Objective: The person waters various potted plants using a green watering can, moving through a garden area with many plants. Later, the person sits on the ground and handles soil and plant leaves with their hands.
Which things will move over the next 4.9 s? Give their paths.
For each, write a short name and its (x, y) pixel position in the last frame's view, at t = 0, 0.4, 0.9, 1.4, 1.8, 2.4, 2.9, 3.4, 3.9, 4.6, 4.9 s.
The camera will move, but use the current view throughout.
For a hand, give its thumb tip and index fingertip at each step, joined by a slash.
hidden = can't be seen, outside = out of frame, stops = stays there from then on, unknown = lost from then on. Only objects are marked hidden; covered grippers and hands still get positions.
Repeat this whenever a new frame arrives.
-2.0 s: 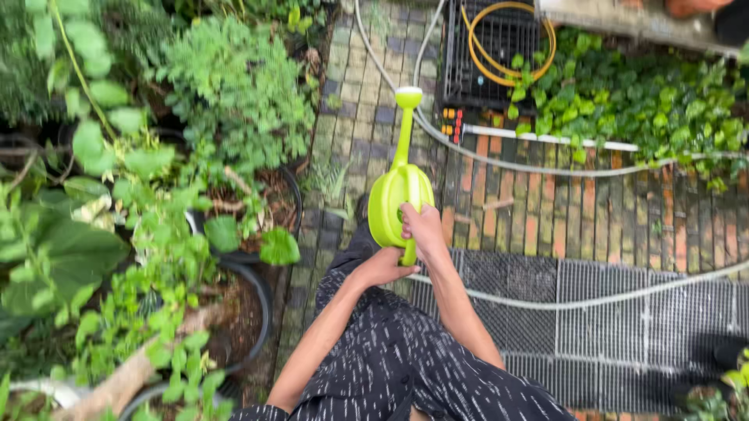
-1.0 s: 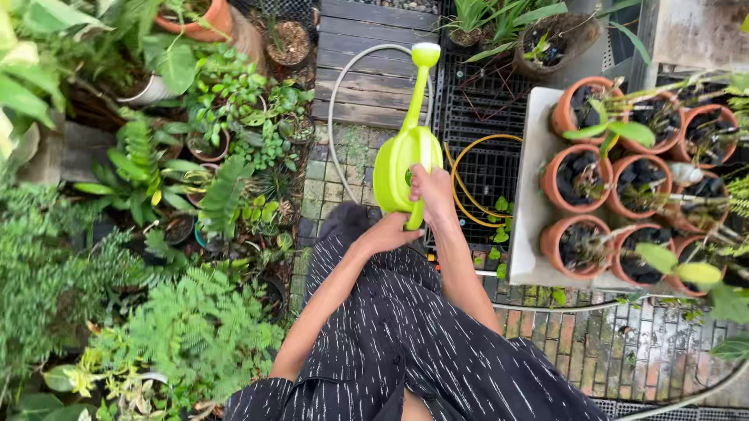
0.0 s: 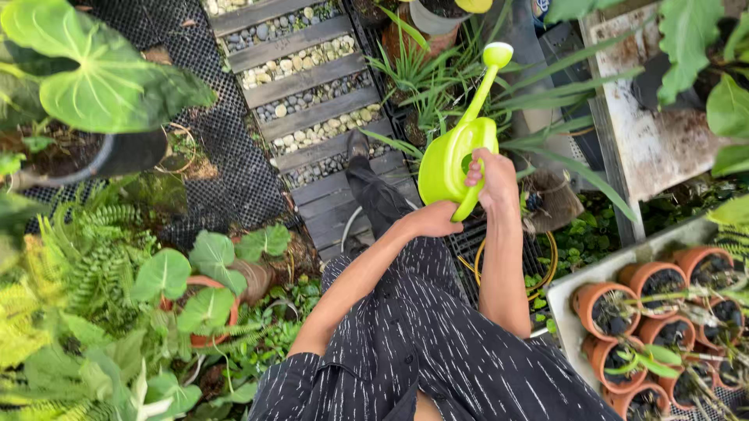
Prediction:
green watering can: (458, 158) outside outside outside outside outside outside outside outside hidden outside
left hand: (466, 228)/(458, 222) (435, 38)/(446, 29) outside outside outside outside outside outside outside outside outside
right hand: (473, 153)/(476, 156) outside outside outside outside outside outside outside outside unknown

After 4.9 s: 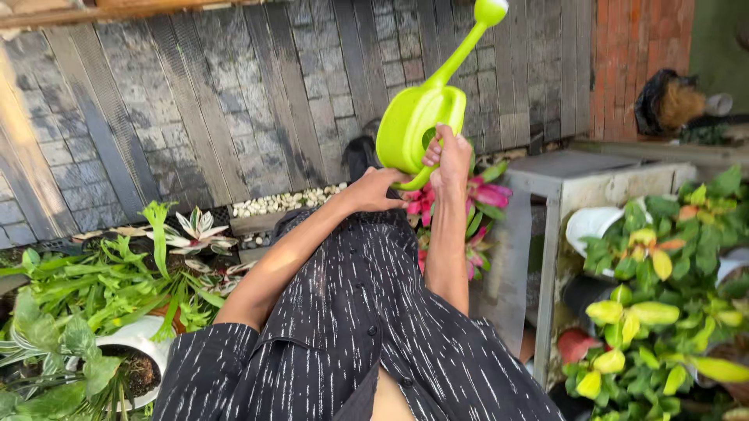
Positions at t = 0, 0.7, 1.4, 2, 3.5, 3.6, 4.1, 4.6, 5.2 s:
green watering can: (420, 124) outside outside outside outside outside outside outside outside
left hand: (409, 205)/(414, 176) outside outside outside outside outside outside outside outside
right hand: (442, 123)/(443, 135) outside outside outside outside outside outside outside outside

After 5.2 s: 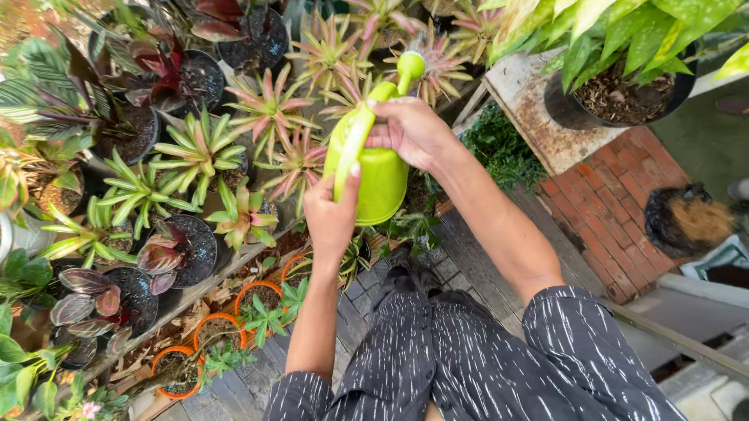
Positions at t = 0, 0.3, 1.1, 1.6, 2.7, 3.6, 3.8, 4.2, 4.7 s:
green watering can: (366, 158) (401, 199) (406, 136) (402, 123) (424, 153) (473, 404) outside outside outside
left hand: (357, 171)/(358, 181) (428, 262)/(418, 257) (473, 171)/(466, 166) (467, 151)/(458, 153) (457, 218)/(454, 209) outside outside outside outside
right hand: (374, 105)/(361, 108) (390, 192)/(389, 193) (400, 108)/(415, 118) (399, 88)/(409, 95) (438, 149)/(444, 153) (466, 414)/(464, 416) outside outside outside

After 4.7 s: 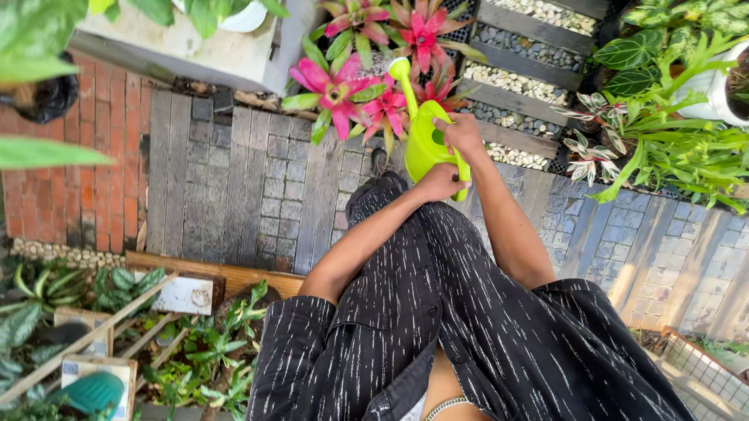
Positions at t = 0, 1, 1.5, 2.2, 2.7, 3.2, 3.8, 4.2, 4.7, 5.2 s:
green watering can: (431, 140) (530, 120) (535, 108) outside outside outside outside outside outside outside
left hand: (468, 185)/(464, 181) (564, 165)/(561, 160) (577, 145)/(571, 142) outside outside outside outside outside outside outside
right hand: (435, 121)/(436, 127) (531, 105)/(529, 109) (535, 96)/(534, 98) outside outside outside outside outside outside outside

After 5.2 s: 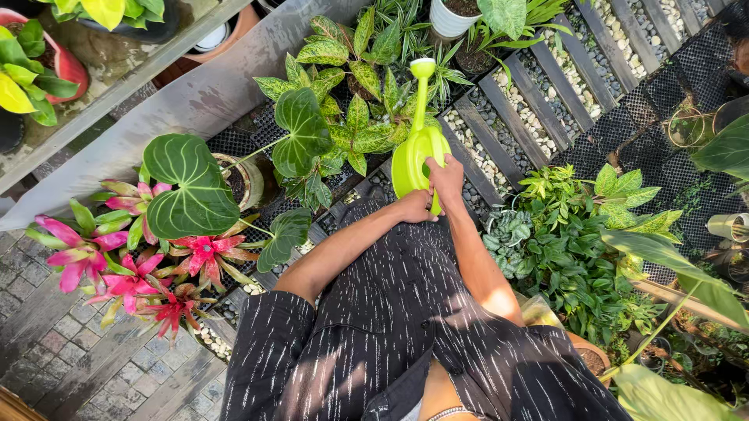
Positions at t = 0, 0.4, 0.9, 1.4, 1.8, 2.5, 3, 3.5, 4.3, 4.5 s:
green watering can: (420, 161) (439, 116) (508, 28) (538, 41) outside outside outside outside outside outside
left hand: (438, 221)/(444, 213) (467, 155)/(469, 150) (546, 71)/(540, 58) (583, 75)/(574, 57) (620, 41)/(612, 23) (689, 3)/outside outside outside outside outside
right hand: (427, 158)/(430, 162) (442, 94)/(440, 100) outside/(514, 2) (536, 20)/(533, 15) outside outside outside outside outside outside

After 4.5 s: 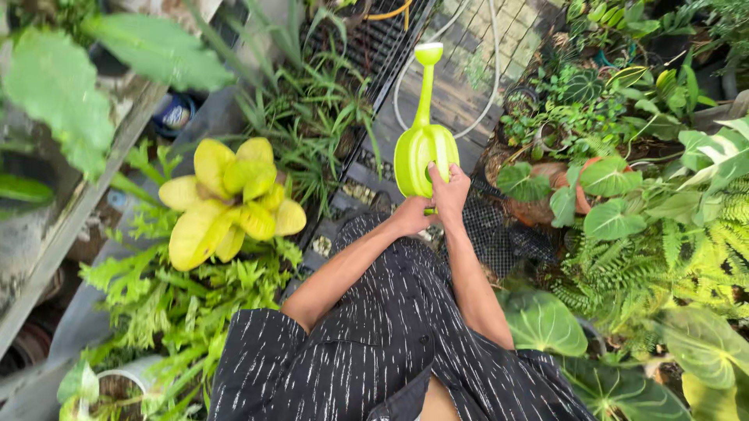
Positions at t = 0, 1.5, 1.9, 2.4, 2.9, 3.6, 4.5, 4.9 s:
green watering can: (425, 159) outside outside outside outside outside outside outside
left hand: (446, 219)/(450, 205) outside outside outside outside outside outside outside
right hand: (429, 157)/(430, 159) outside outside outside outside outside outside outside

